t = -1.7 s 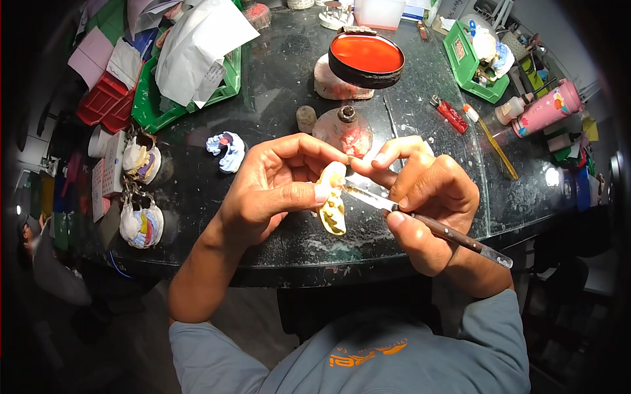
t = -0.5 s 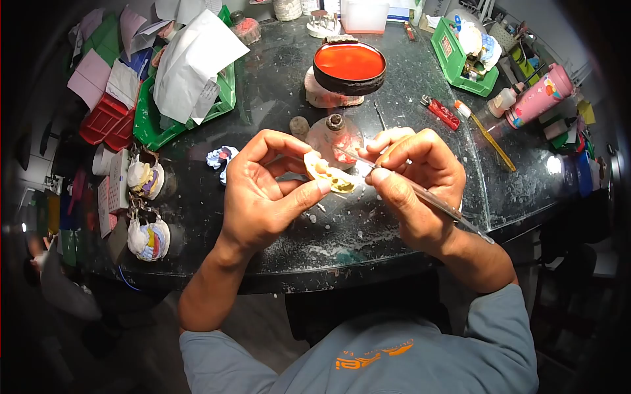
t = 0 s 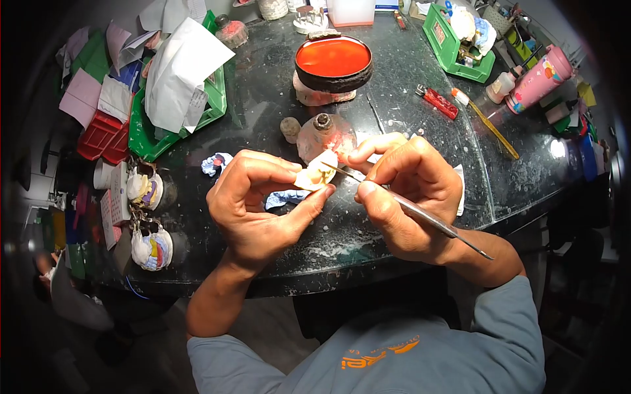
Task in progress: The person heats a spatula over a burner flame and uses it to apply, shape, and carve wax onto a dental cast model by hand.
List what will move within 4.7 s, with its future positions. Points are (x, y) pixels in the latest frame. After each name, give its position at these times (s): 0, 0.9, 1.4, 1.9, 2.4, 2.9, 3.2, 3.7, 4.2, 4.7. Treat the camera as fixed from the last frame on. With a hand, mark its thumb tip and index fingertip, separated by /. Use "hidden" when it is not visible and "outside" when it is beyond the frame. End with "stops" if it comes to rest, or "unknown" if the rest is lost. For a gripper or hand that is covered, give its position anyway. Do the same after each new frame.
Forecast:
yellowish dental cast model: (318, 171) (318, 173) (318, 173) (318, 173) (318, 173) (320, 175) (318, 179) (320, 178) (326, 182) (326, 183)
metal wax spatula with wooden handle: (408, 206) (405, 222) (401, 229) (403, 225) (402, 226) (409, 220) (414, 200) (409, 159) (411, 183) (413, 183)
left hand: (323, 194)/(293, 175) (325, 195)/(302, 187) (322, 194)/(300, 190) (322, 195)/(300, 190) (321, 195)/(298, 190) (323, 194)/(298, 183) (319, 201)/(288, 170) (315, 193)/(293, 157) (314, 193)/(303, 157) (312, 196)/(303, 155)
right hand: (363, 193)/(373, 181) (364, 202)/(372, 199) (362, 212)/(369, 204) (370, 207)/(373, 204) (365, 210)/(370, 204) (372, 206)/(380, 197) (372, 192)/(383, 176) (368, 147)/(377, 135) (370, 174)/(382, 165) (371, 178)/(382, 168)

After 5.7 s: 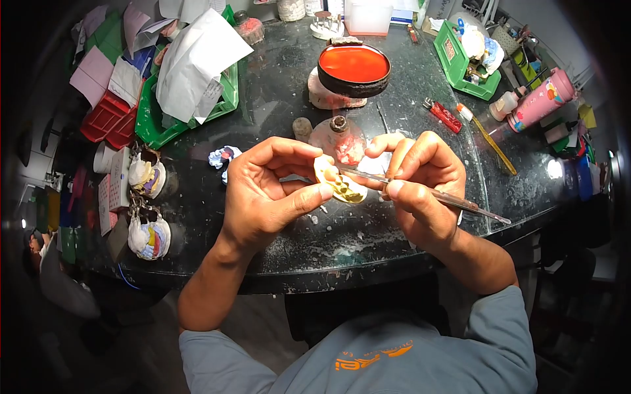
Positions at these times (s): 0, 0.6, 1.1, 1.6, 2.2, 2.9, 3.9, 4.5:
yellowish dental cast model: (339, 181) (339, 180) (332, 180) (320, 178) (310, 191) (324, 213) stops
metal wax spatula with wooden handle: (425, 192) (426, 194) (432, 167) (433, 169) (431, 180) (402, 242) (395, 251) (391, 254)
left hand: (324, 195)/(317, 154) (325, 194)/(318, 153) (308, 182)/(323, 140) (299, 173)/(328, 142) (280, 206)/(329, 156) (303, 237)/(343, 175) (311, 245)/(340, 184) (315, 243)/(338, 181)
right hand: (395, 183)/(404, 177) (390, 189)/(400, 178) (393, 146)/(401, 139) (397, 142)/(405, 136) (391, 155)/(403, 147) (368, 221)/(380, 216) (367, 235)/(375, 233) (364, 237)/(371, 238)

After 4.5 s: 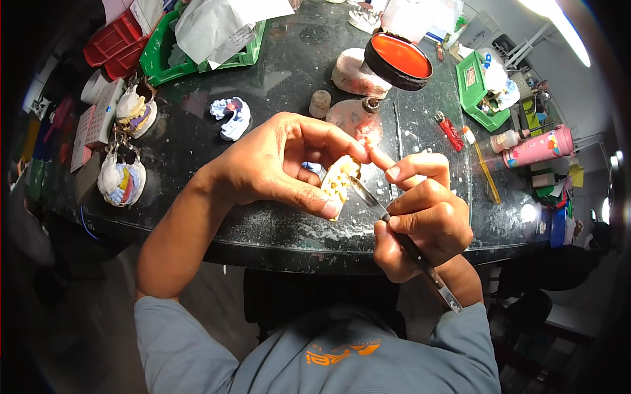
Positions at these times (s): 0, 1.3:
yellowish dental cast model: (338, 183) (330, 157)
metal wax spatula with wooden handle: (406, 241) (423, 172)
left hand: (329, 216)/(360, 159) (338, 188)/(355, 136)
right hand: (379, 220)/(393, 220) (395, 147)/(412, 135)

